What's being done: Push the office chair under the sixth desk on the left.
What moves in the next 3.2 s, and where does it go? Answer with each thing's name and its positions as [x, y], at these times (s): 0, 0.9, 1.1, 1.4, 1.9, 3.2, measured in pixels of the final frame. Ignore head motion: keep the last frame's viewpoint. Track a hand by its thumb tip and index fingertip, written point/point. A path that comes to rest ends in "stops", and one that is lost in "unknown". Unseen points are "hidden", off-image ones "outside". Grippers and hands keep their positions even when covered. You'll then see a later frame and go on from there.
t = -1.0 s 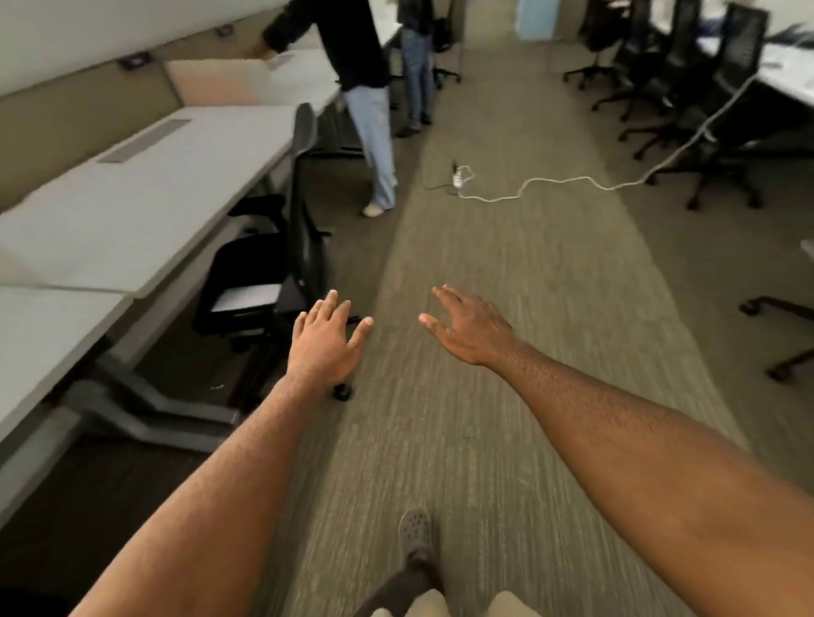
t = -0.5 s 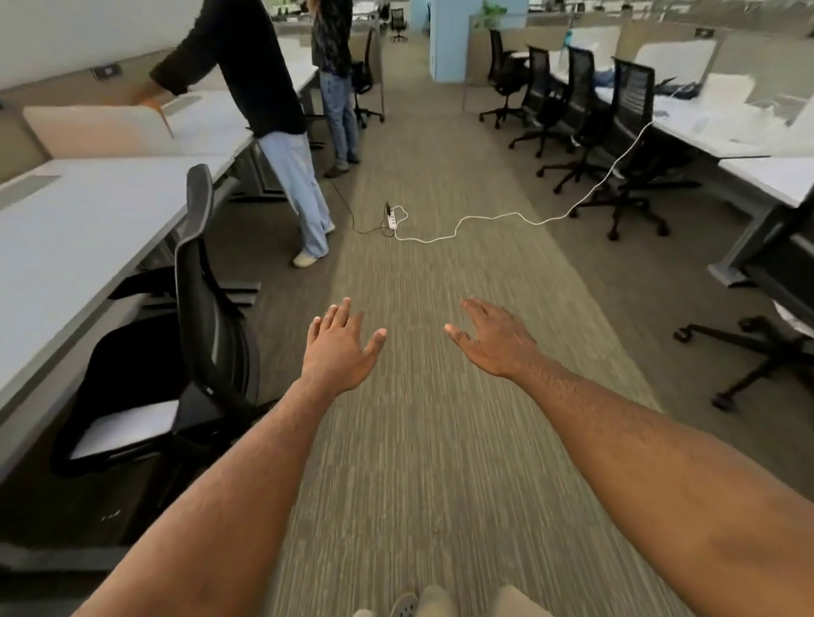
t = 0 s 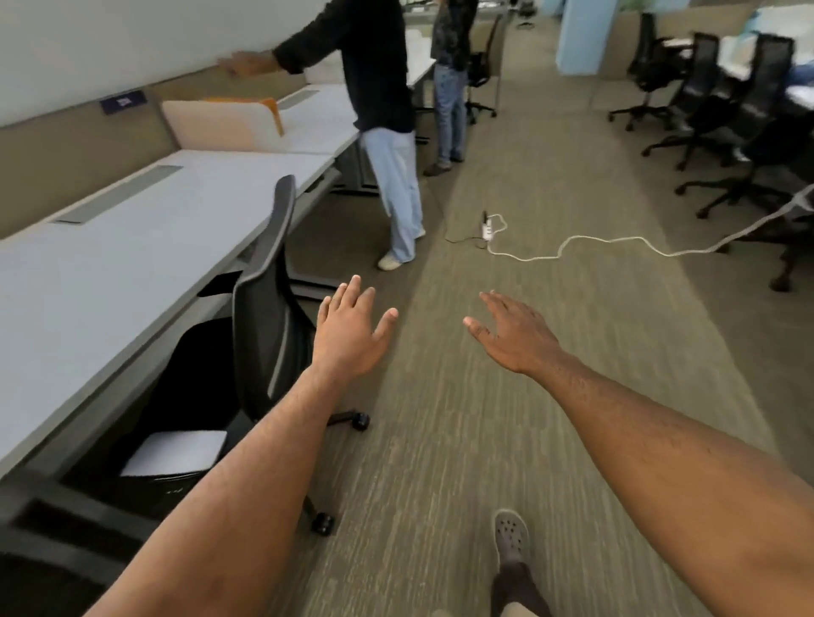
black mesh-back office chair: [248, 363] [267, 347] [263, 350] [258, 351] [257, 341] [242, 317]
left hand: [387, 304]/[363, 284] [281, 226]/[244, 258] [274, 219]/[249, 261] [250, 215]/[230, 250] [200, 233]/[157, 256] [199, 218]/[141, 234]
right hand: [465, 315]/[480, 290] [288, 204]/[284, 195] [270, 195]/[273, 202] [264, 185]/[277, 202] [260, 191]/[277, 203] [242, 177]/[234, 179]

